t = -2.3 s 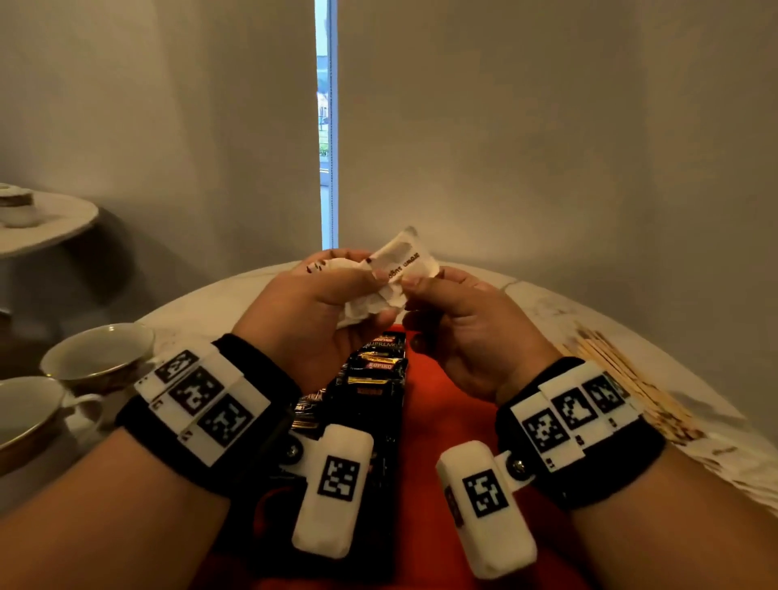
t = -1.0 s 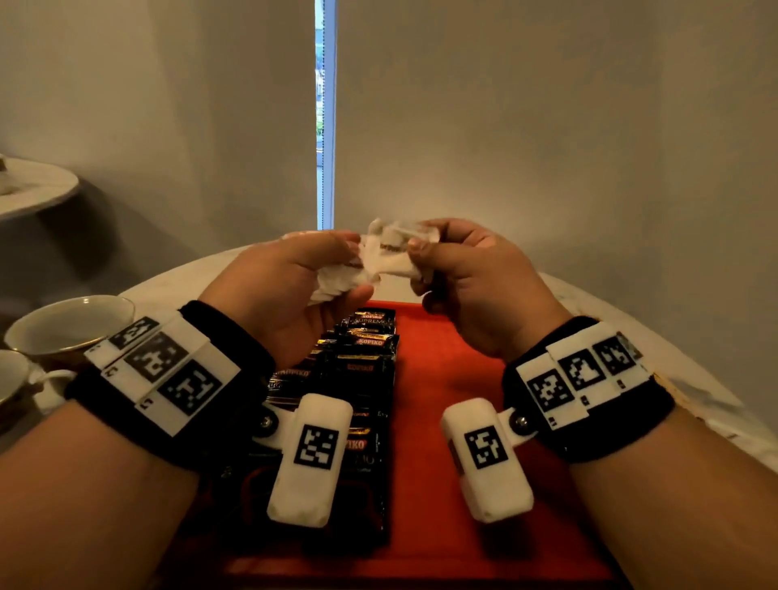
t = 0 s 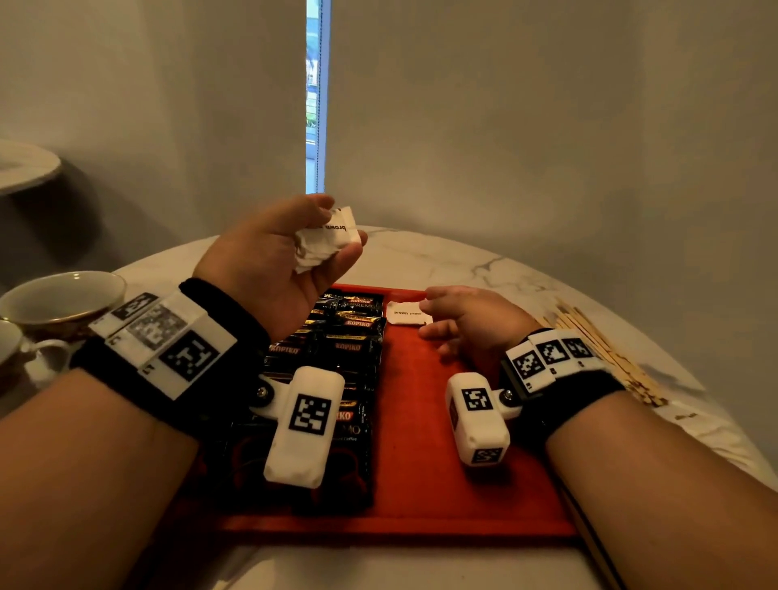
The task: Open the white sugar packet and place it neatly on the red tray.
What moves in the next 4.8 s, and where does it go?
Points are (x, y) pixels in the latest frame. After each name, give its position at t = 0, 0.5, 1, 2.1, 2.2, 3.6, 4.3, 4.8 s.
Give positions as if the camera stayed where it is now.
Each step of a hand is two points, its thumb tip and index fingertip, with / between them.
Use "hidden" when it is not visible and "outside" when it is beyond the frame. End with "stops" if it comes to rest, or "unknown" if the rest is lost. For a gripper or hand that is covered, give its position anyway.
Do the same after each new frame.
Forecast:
bunch of white sugar packets: (320, 246) (321, 247) (325, 252) (361, 283) (362, 275) (349, 268) (340, 263) (336, 260)
white sugar packet: hidden hidden hidden (413, 243) (422, 243) (453, 245) (454, 320) (453, 319)
left hand: (329, 208)/(334, 202) (331, 217)/(340, 206) (332, 222)/(345, 210) (380, 250)/(386, 234) (373, 247)/(386, 235) (366, 224)/(370, 233) (352, 214)/(360, 232) (349, 211)/(355, 228)
right hand: (420, 306)/(423, 294) (427, 297)/(426, 299) (427, 288)/(424, 293) (425, 256)/(413, 252) (432, 254)/(416, 249) (464, 238)/(453, 236) (468, 319)/(460, 318) (459, 300)/(455, 302)

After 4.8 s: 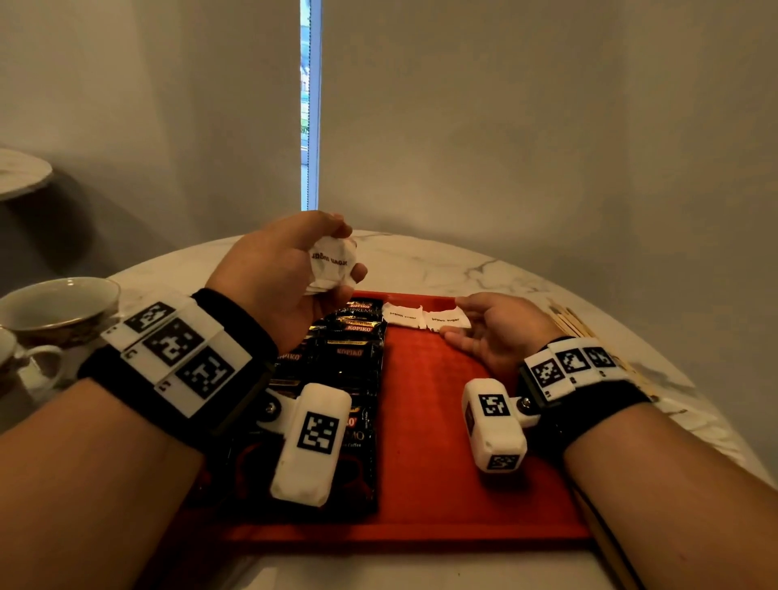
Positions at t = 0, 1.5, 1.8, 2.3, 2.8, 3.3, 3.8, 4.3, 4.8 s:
bunch of white sugar packets: (329, 264) (331, 268) (348, 279) (351, 274) (354, 291) (346, 281) (332, 262) (334, 264) (325, 260)
white sugar packet: hidden (344, 257) (389, 247) (420, 244) (414, 261) (403, 258) (423, 304) (402, 317) (399, 316)
left hand: (342, 215)/(348, 232) (339, 239)/(364, 227) (371, 246)/(389, 225) (355, 263)/(372, 229) (390, 258)/(382, 256) (375, 230)/(376, 241) (350, 212)/(353, 222) (350, 215)/(357, 228) (329, 231)/(347, 224)
right hand: (452, 301)/(449, 305) (447, 269)/(440, 285) (404, 260)/(400, 260) (422, 255)/(410, 241) (414, 250)/(401, 247) (415, 269)/(411, 251) (440, 316)/(424, 303) (428, 323)/(418, 310) (420, 312)/(412, 315)

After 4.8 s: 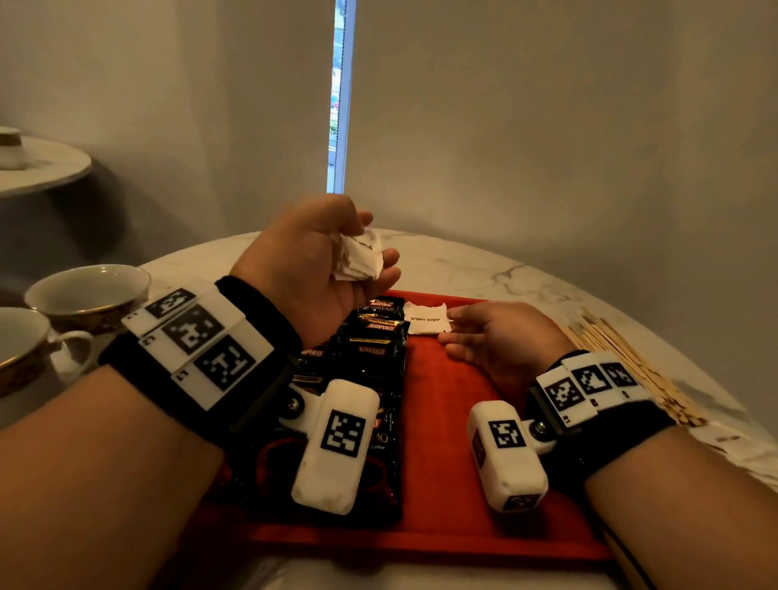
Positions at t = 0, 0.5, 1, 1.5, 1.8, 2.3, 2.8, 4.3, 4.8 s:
bunch of white sugar packets: (356, 257) (366, 275) (384, 279) (386, 276) (390, 289) (386, 291) (374, 273) (372, 273) (370, 280)
white sugar packet: hidden (399, 241) (454, 242) (498, 241) (506, 281) (483, 265) (532, 248) (485, 335) (476, 336)
left hand: (362, 226)/(381, 220) (385, 242)/(392, 229) (413, 242)/(411, 231) (394, 255)/(410, 231) (439, 250)/(442, 245) (425, 241)/(423, 243) (401, 221)/(407, 234) (400, 226)/(404, 240) (380, 260)/(396, 252)
right hand: (448, 315)/(439, 318) (446, 299)/(435, 306) (443, 263)/(437, 257) (471, 250)/(458, 248) (460, 255)/(443, 240) (451, 264)/(449, 263) (525, 247)/(523, 247) (500, 333)/(492, 315) (501, 325)/(493, 318)

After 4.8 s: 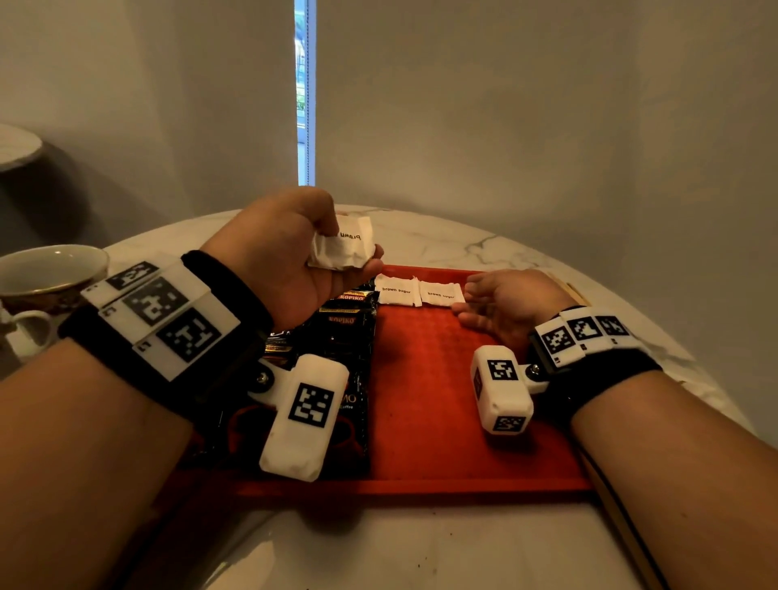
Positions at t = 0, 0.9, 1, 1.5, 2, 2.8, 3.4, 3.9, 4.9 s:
bunch of white sugar packets: (334, 249) (357, 255) (356, 255) (354, 248) (358, 263) (346, 250) (334, 239) stops
white sugar packet: (349, 241) (400, 234) (403, 233) (418, 214) (401, 228) (390, 217) (412, 283) (399, 297) (395, 291)
left hand: (341, 228)/(360, 221) (373, 236)/(388, 207) (377, 232)/(380, 204) (360, 233)/(366, 206) (391, 241)/(393, 223) (367, 209)/(358, 215) (356, 194)/(348, 196) stops
right hand: (469, 291)/(462, 285) (399, 245)/(406, 246) (398, 247)/(401, 246) (420, 234)/(413, 223) (412, 235)/(405, 207) (418, 227)/(421, 220) (436, 295)/(419, 280) (426, 313)/(413, 294) (427, 292)/(408, 294)

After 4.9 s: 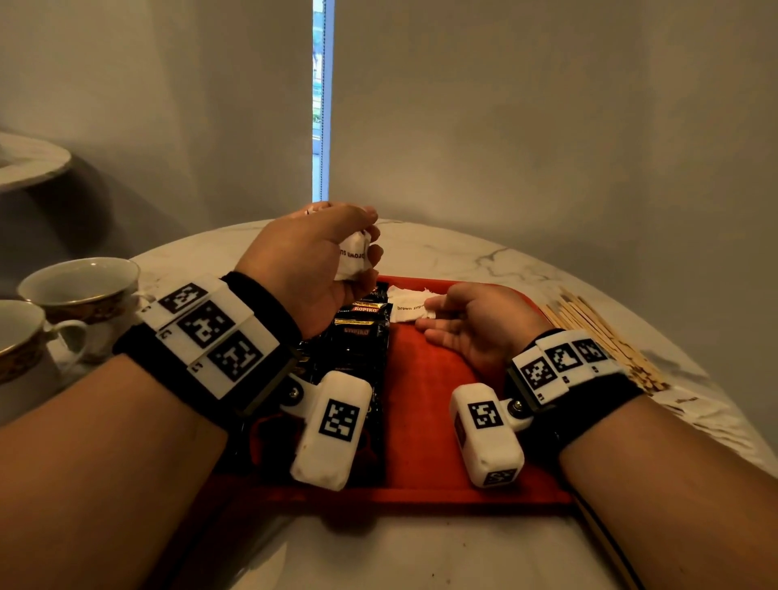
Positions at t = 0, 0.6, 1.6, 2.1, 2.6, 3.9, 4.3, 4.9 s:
bunch of white sugar packets: (353, 255) (354, 256) (365, 268) (370, 280) (376, 285) (358, 262) (353, 257) (351, 259)
white sugar packet: hidden (359, 248) (426, 221) (445, 248) (435, 261) (451, 236) (480, 286) (461, 307)
left hand: (374, 213)/(370, 213) (352, 238)/(377, 213) (393, 227)/(391, 228) (420, 246)/(413, 242) (414, 237)/(406, 251) (382, 221)/(382, 234) (376, 214)/(377, 227) (371, 212)/(376, 227)
right hand: (440, 305)/(422, 307) (442, 295)/(430, 300) (432, 248)/(431, 242) (433, 241)/(427, 230) (419, 240)/(417, 249) (458, 233)/(451, 238) (488, 298)/(481, 296) (483, 317)/(455, 302)

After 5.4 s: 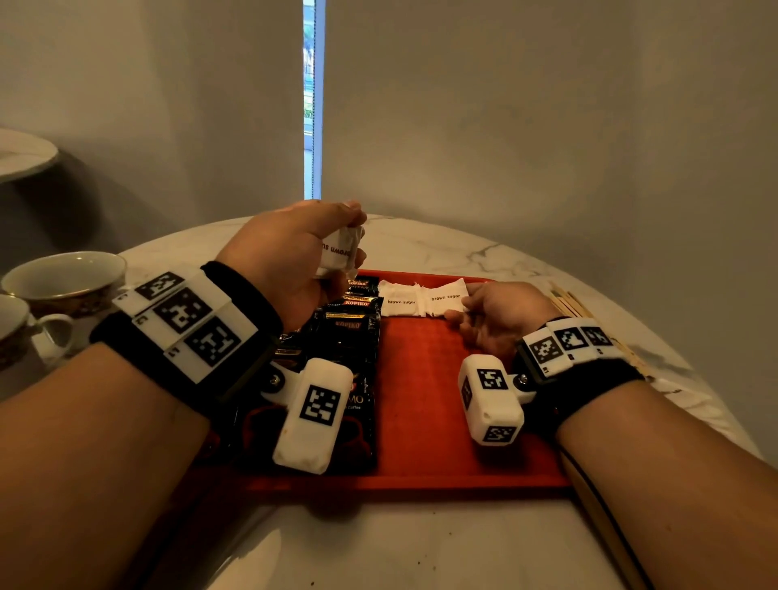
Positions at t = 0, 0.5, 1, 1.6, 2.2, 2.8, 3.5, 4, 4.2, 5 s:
bunch of white sugar packets: (339, 253) (330, 256) (342, 259) (357, 270) (358, 268) (358, 276) (348, 271) (341, 266) (341, 268) (339, 258)
white sugar packet: hidden (337, 250) (357, 238) (388, 239) (418, 233) (409, 243) (398, 259) (394, 255) (395, 253) (413, 303)
left hand: (358, 206)/(364, 221) (334, 233)/(344, 226) (354, 240)/(364, 229) (388, 237)/(388, 230) (375, 254)/(389, 237) (390, 252)/(391, 241) (387, 237)/(382, 237) (378, 231)/(369, 233) (377, 231)/(371, 234) (350, 226)/(363, 222)
right hand: (469, 305)/(445, 295) (464, 296)/(458, 298) (460, 288)/(454, 291) (404, 243)/(399, 249) (426, 240)/(417, 231) (408, 249)/(408, 224) (405, 247)/(412, 245) (422, 250)/(423, 241) (423, 242)/(423, 233) (432, 316)/(418, 300)

